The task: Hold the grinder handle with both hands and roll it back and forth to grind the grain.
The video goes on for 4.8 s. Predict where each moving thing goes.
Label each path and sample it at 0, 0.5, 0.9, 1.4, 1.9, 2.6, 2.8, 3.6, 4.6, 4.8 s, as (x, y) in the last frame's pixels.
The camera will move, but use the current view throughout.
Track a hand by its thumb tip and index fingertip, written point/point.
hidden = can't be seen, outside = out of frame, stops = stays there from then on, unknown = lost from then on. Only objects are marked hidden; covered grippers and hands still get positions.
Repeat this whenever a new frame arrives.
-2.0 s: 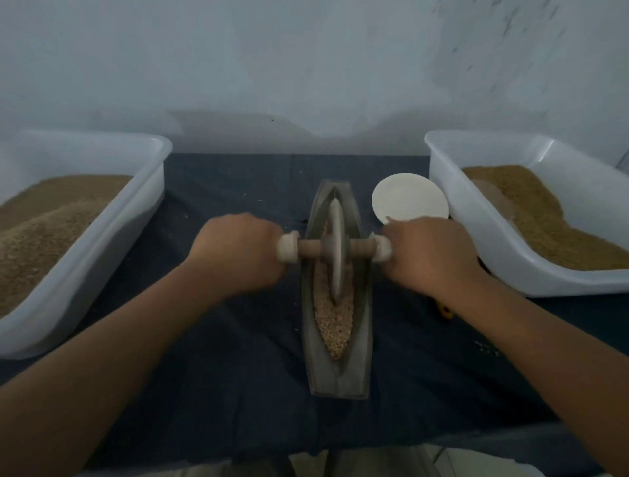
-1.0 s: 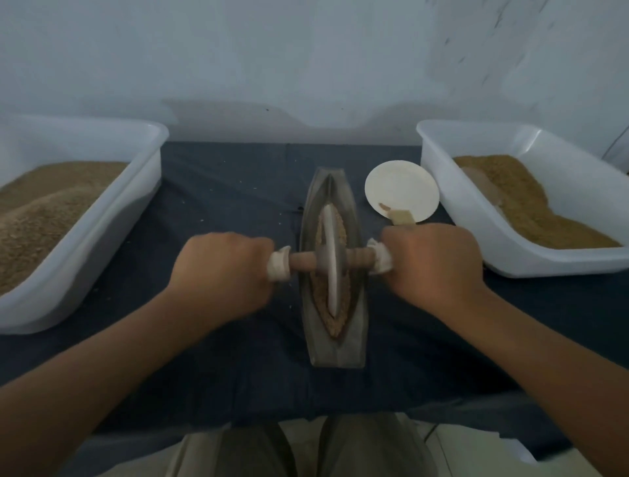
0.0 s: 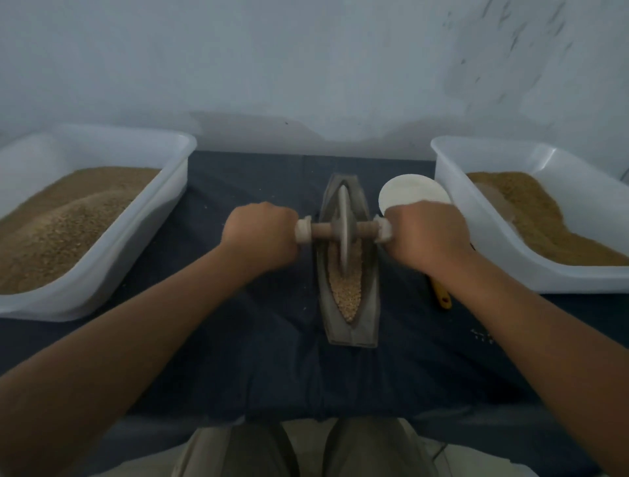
metal grinding wheel with wrapped wooden handles: (344, 230) (355, 211) (348, 222) (352, 254) (351, 267) (352, 241) (346, 207) (347, 259) (350, 217) (349, 256)
left hand: (293, 238)/(279, 237) (300, 210)/(292, 210) (296, 229)/(282, 229) (285, 257)/(269, 256) (287, 272)/(267, 273) (297, 242)/(282, 242) (302, 215)/(290, 216) (292, 260)/(269, 261) (303, 215)/(288, 219) (287, 256)/(270, 256)
right hand: (386, 224)/(403, 239) (379, 208)/(393, 223) (395, 230)/(408, 238) (401, 267)/(417, 271) (407, 275)/(427, 280) (396, 252)/(411, 260) (386, 209)/(399, 220) (405, 276)/(421, 280) (390, 225)/(402, 235) (402, 273)/(417, 278)

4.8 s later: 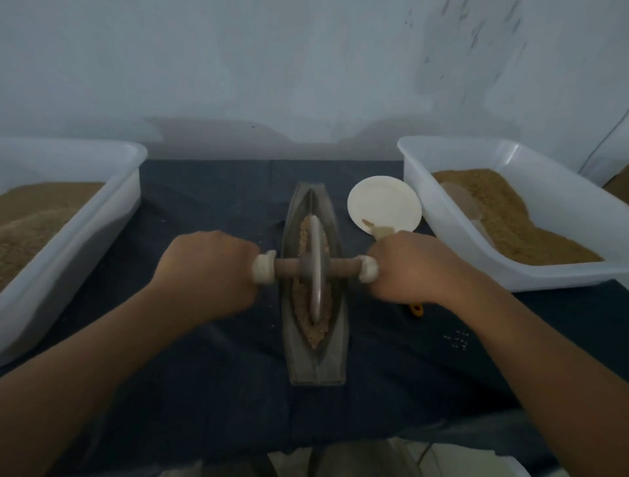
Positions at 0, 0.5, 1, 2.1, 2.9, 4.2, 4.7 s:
metal grinding wheel with wrapped wooden handles: (316, 268) (319, 264) (316, 247) (315, 233) (317, 247) (313, 220) (315, 228)
left hand: (249, 273)/(229, 274) (249, 274)/(233, 271) (257, 252)/(244, 251) (264, 242)/(248, 243) (259, 255)/(242, 257) (273, 229)/(255, 232) (270, 236)/(258, 235)
right hand: (372, 282)/(387, 285) (372, 286)/(387, 290) (364, 262)/(376, 267) (361, 245)/(371, 250) (357, 257)/(371, 263) (351, 221)/(363, 231) (353, 238)/(363, 242)

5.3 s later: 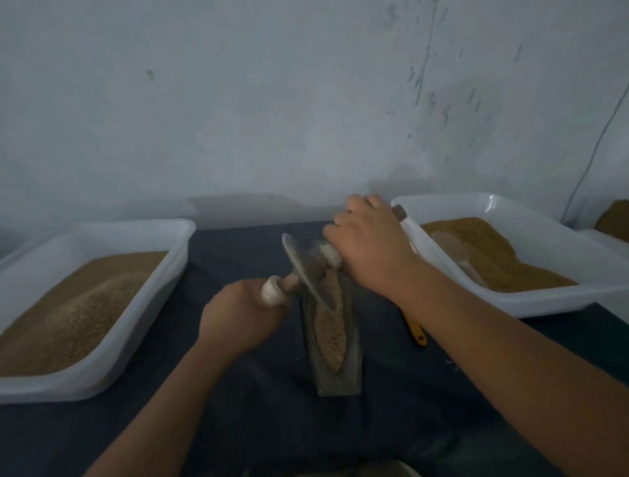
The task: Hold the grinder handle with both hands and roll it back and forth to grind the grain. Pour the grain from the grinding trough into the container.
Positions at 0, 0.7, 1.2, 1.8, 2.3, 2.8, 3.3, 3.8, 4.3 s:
metal grinding wheel with wrapped wooden handles: (308, 271) (239, 282) (235, 286) (228, 287) stops
boat-shaped metal grinding trough: (331, 319) (331, 319) (330, 318) (327, 316) (289, 309) (81, 239) outside outside outside
orange-handled brush: (413, 325) (413, 325) (413, 325) (413, 325) (390, 301) (336, 240) (85, 189) outside outside
left hand: (283, 300)/(275, 302) (243, 309)/(241, 329) (239, 314)/(209, 310) (314, 276)/(335, 281) (277, 286)/(300, 274) (67, 230)/(96, 218) outside outside outside
right hand: (346, 245)/(345, 248) (348, 290)/(363, 297) (347, 307)/(353, 324) (342, 300)/(354, 322) (388, 312)/(408, 323) (351, 255)/(346, 260) (146, 196)/(141, 199) (76, 180)/(65, 179) (35, 184)/(33, 191)

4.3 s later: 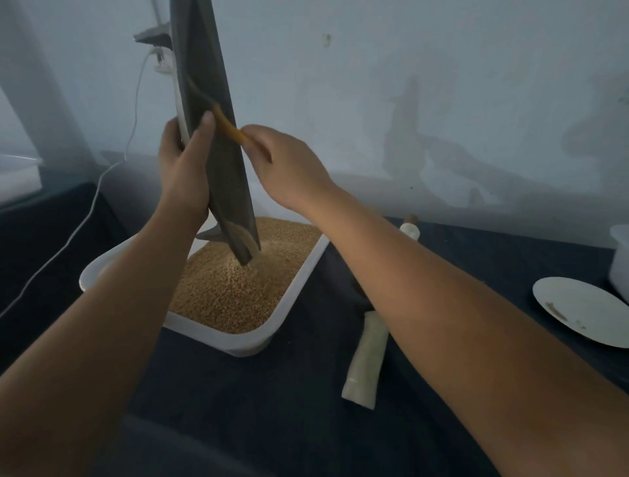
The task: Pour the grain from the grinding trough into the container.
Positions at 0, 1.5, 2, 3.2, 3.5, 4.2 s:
boat-shaped metal grinding trough: (213, 128) (234, 108) (236, 112) (542, 347) (530, 364) (490, 363)
orange-handled brush: (226, 126) (275, 200) (278, 190) outside (624, 313) (593, 319)
left hand: (214, 113)/(204, 116) (240, 89)/(224, 79) (244, 95)/(226, 82) (539, 289)/(584, 317) (526, 334)/(535, 356) (478, 315)/(465, 337)
right hand: (245, 141)/(240, 148) (304, 193)/(295, 206) (306, 186)/(290, 197) (571, 304)/(593, 284) (558, 348)/(578, 324) (584, 343)/(573, 331)

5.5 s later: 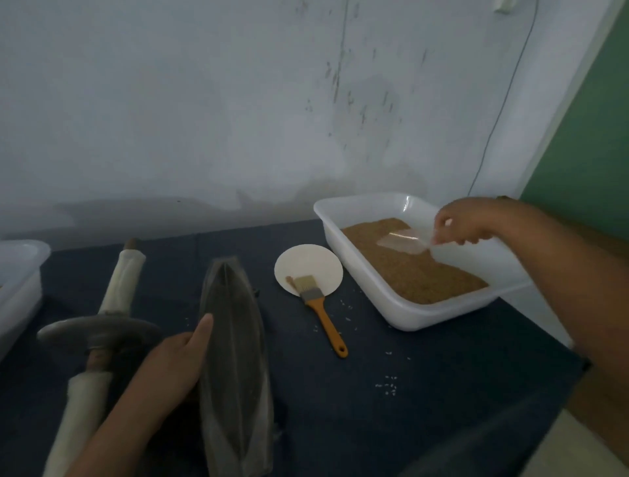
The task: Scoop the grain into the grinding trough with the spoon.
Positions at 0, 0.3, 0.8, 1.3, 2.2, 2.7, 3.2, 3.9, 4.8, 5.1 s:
clear plastic scoop: (408, 241) (488, 267) (397, 276) (354, 238) (376, 244) (373, 211) (384, 233) (257, 296) (322, 241) (389, 252)
left hand: (207, 310)/(213, 348) (208, 310)/(213, 347) (207, 311)/(212, 351) (206, 314)/(213, 354) (205, 312)/(212, 355) (204, 312)/(215, 353) (197, 324)/(203, 343) (200, 325)/(200, 357) (208, 322)/(207, 357) (193, 317)/(191, 349)
right hand: (432, 242)/(447, 240) (516, 263)/(503, 241) (404, 279)/(418, 282) (362, 259)/(364, 258) (394, 249)/(403, 255) (382, 227)/(390, 232) (398, 246)/(409, 255) (283, 301)/(294, 294) (358, 260)/(364, 244) (404, 260)/(415, 257)

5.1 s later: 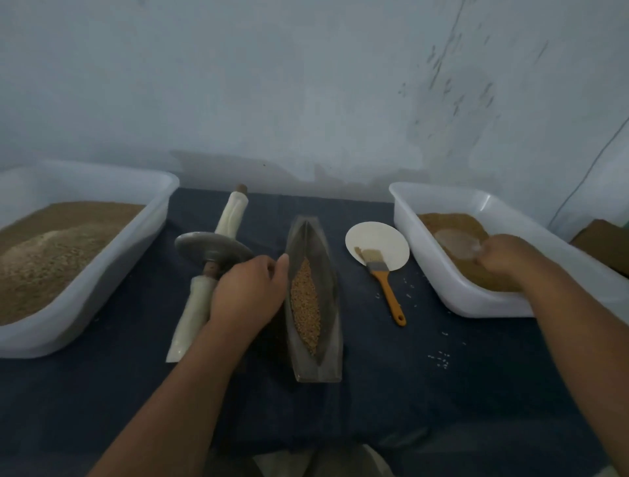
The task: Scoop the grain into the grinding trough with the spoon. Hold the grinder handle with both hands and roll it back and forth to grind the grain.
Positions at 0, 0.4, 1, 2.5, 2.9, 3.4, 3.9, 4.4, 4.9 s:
metal grinding wheel with wrapped wooden handles: (216, 252) (215, 253) (219, 202) (312, 270) (306, 259) (309, 281) (315, 297) (303, 271) (311, 256)
left hand: (285, 254)/(277, 280) (221, 300)/(192, 295) (200, 255)/(183, 251) (275, 269)/(255, 274) (278, 266)/(251, 268) (266, 286)/(243, 290) (260, 297)/(242, 296) (261, 282)/(246, 284) (267, 265)/(256, 261)
right hand: (475, 255)/(487, 255) (434, 214)/(438, 204) (327, 217)/(323, 174) (353, 282)/(364, 288) (346, 258)/(360, 264) (354, 288)/(367, 293) (362, 314)/(374, 318) (351, 273)/(363, 277) (343, 256)/(358, 269)

